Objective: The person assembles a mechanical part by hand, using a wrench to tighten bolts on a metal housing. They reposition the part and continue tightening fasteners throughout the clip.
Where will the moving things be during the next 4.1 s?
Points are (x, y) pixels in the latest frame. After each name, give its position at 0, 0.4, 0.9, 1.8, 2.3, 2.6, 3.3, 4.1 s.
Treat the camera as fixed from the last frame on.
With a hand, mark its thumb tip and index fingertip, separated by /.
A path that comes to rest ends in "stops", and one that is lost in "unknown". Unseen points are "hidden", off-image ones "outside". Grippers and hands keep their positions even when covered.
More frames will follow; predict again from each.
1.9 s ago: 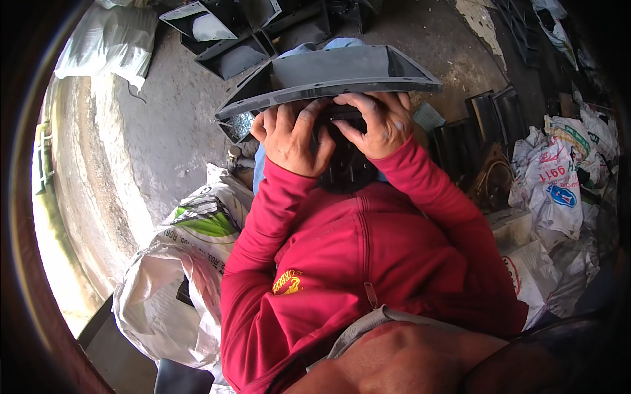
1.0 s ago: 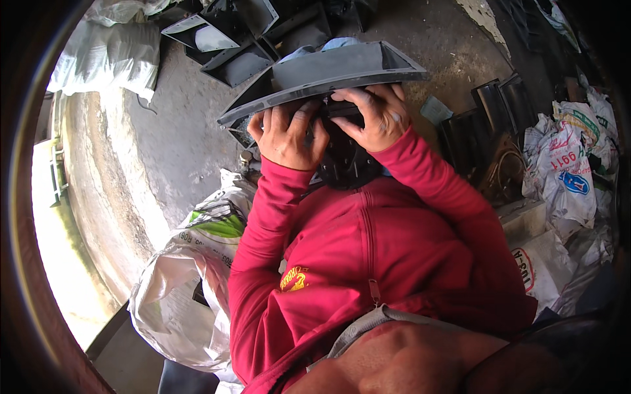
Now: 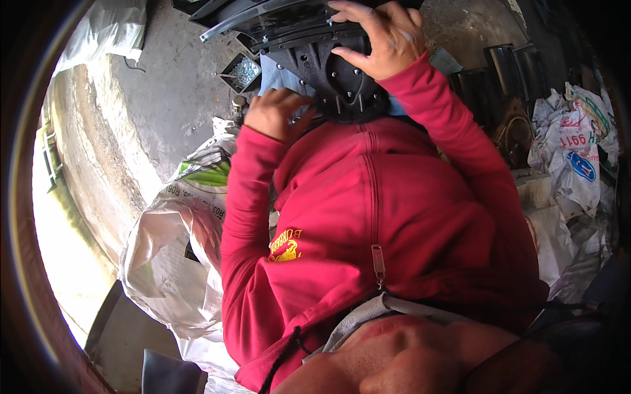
silver wrench: hidden hidden (244, 55) (294, 61) (269, 62) (260, 63) (282, 59) (240, 47)
left hand: (307, 112)/(306, 101) (286, 139)/(281, 134) (260, 47)/(251, 42) (318, 38)/(313, 28) (302, 38)/(297, 30) (301, 38)/(296, 32) (312, 38)/(310, 28) (268, 44)/(274, 38)
right hand: (349, 52)/(341, 3) (341, 45)/(330, 5) (343, 42)/(334, 8) (332, 43)/(331, 11) (327, 46)/(326, 12) (325, 45)/(325, 9) (322, 45)/(321, 9) (324, 46)/(323, 20)

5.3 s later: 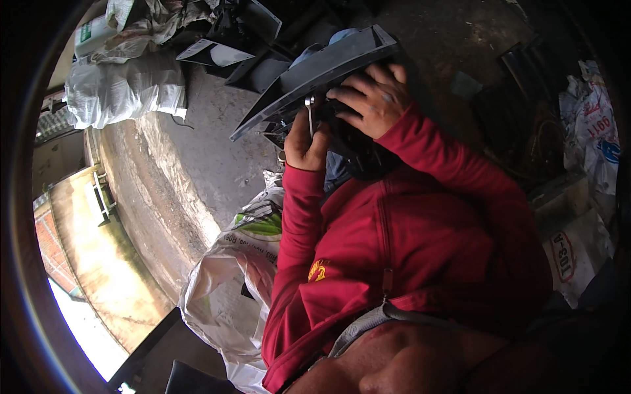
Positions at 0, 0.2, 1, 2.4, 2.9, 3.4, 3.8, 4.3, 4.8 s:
silver wrench: (311, 119) (316, 120) (329, 121) (338, 128) (315, 129) (276, 161) (271, 145) (281, 135) (272, 150)
left hand: (323, 126)/(320, 101) (322, 129)/(317, 103) (327, 130)/(313, 99) (330, 131)/(326, 100) (311, 132)/(310, 105) (297, 131)/(290, 120) (302, 119)/(304, 116) (314, 110)/(312, 109) (293, 122)/(299, 119)

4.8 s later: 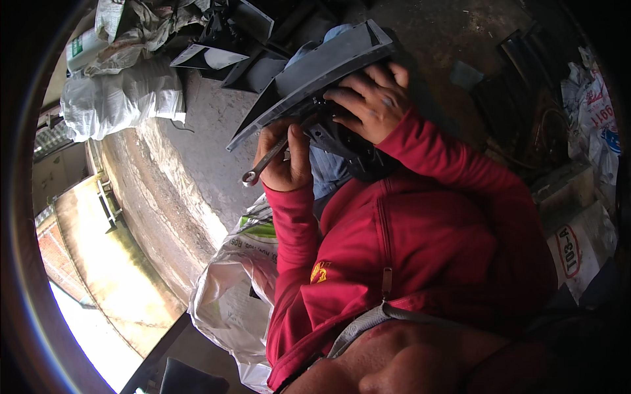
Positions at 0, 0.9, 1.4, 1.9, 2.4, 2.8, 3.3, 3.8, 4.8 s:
silver wrench: (269, 158) (310, 120) (319, 118) (323, 118) (323, 123) (323, 122) (322, 130) (326, 128) (313, 128)
left hand: (289, 128)/(295, 123) (315, 123)/(318, 107) (326, 128)/(318, 106) (328, 127)/(317, 104) (325, 131)/(314, 104) (327, 130)/(315, 101) (331, 134)/(313, 101) (334, 136)/(317, 102) (326, 137)/(316, 103)

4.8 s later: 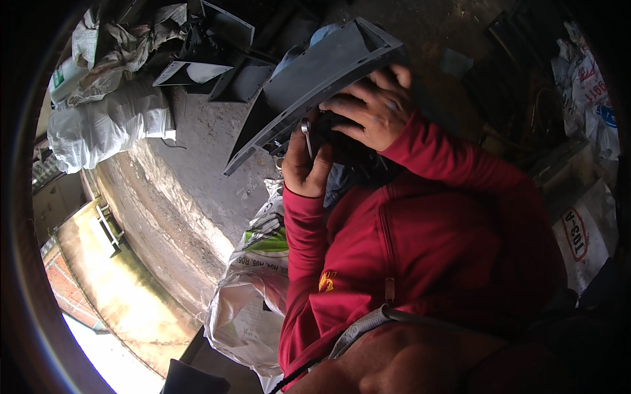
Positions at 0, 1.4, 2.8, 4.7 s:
silver wrench: (309, 140) (314, 121) (320, 112) (336, 143)
left hand: (323, 148)/(309, 113) (328, 129)/(302, 110) (320, 124)/(305, 108) (338, 153)/(319, 118)
right hand: (339, 126)/(327, 106) (345, 123)/(333, 103) (342, 122)/(333, 103) (353, 125)/(336, 109)

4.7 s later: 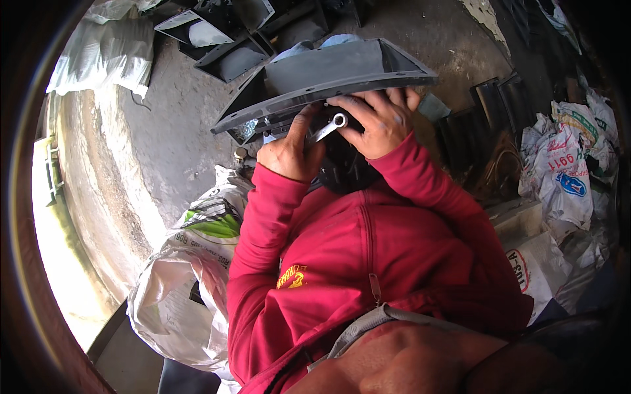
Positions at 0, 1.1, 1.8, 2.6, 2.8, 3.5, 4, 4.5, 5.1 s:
dark metal housing assembly: (321, 93) (320, 88) (320, 86) (315, 88) (314, 86) (316, 85) (310, 86) stops
silver wrench: (320, 134) (312, 133) (311, 134) (241, 164) (256, 143) (307, 147) (241, 157) (282, 142) (300, 145)
left hand: (318, 144)/(314, 105) (318, 137)/(307, 101) (315, 138)/(305, 104) (270, 132)/(270, 119) (284, 120)/(279, 114) (327, 122)/(325, 108) (275, 124)/(278, 115) (305, 117)/(300, 106) (316, 117)/(314, 107)
right hand: (341, 123)/(334, 102) (339, 119)/(333, 95) (335, 119)/(333, 95) (331, 121)/(329, 100) stops

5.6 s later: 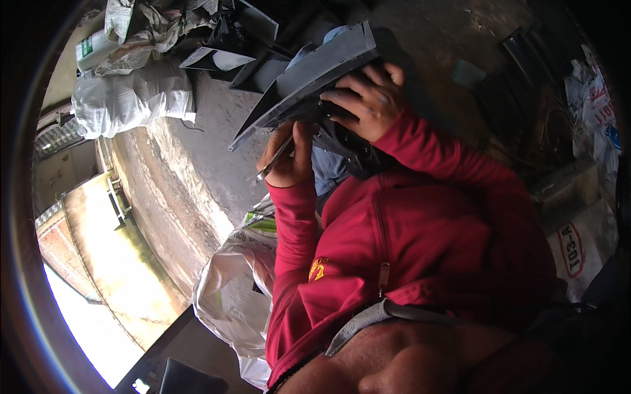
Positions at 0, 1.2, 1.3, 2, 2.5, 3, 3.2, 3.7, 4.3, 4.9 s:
silver wrench: (277, 156) (319, 142) (273, 150) (322, 140) (280, 153) (267, 149) (282, 152) (267, 146) (317, 136) (282, 149)
left hand: (299, 126)/(297, 121) (326, 119)/(317, 107) (299, 121)/(305, 113) (320, 117)/(320, 106) (302, 124)/(299, 114) (280, 123)/(295, 114) (303, 123)/(301, 116) (288, 124)/(299, 114) (329, 116)/(320, 111) (300, 126)/(301, 119)

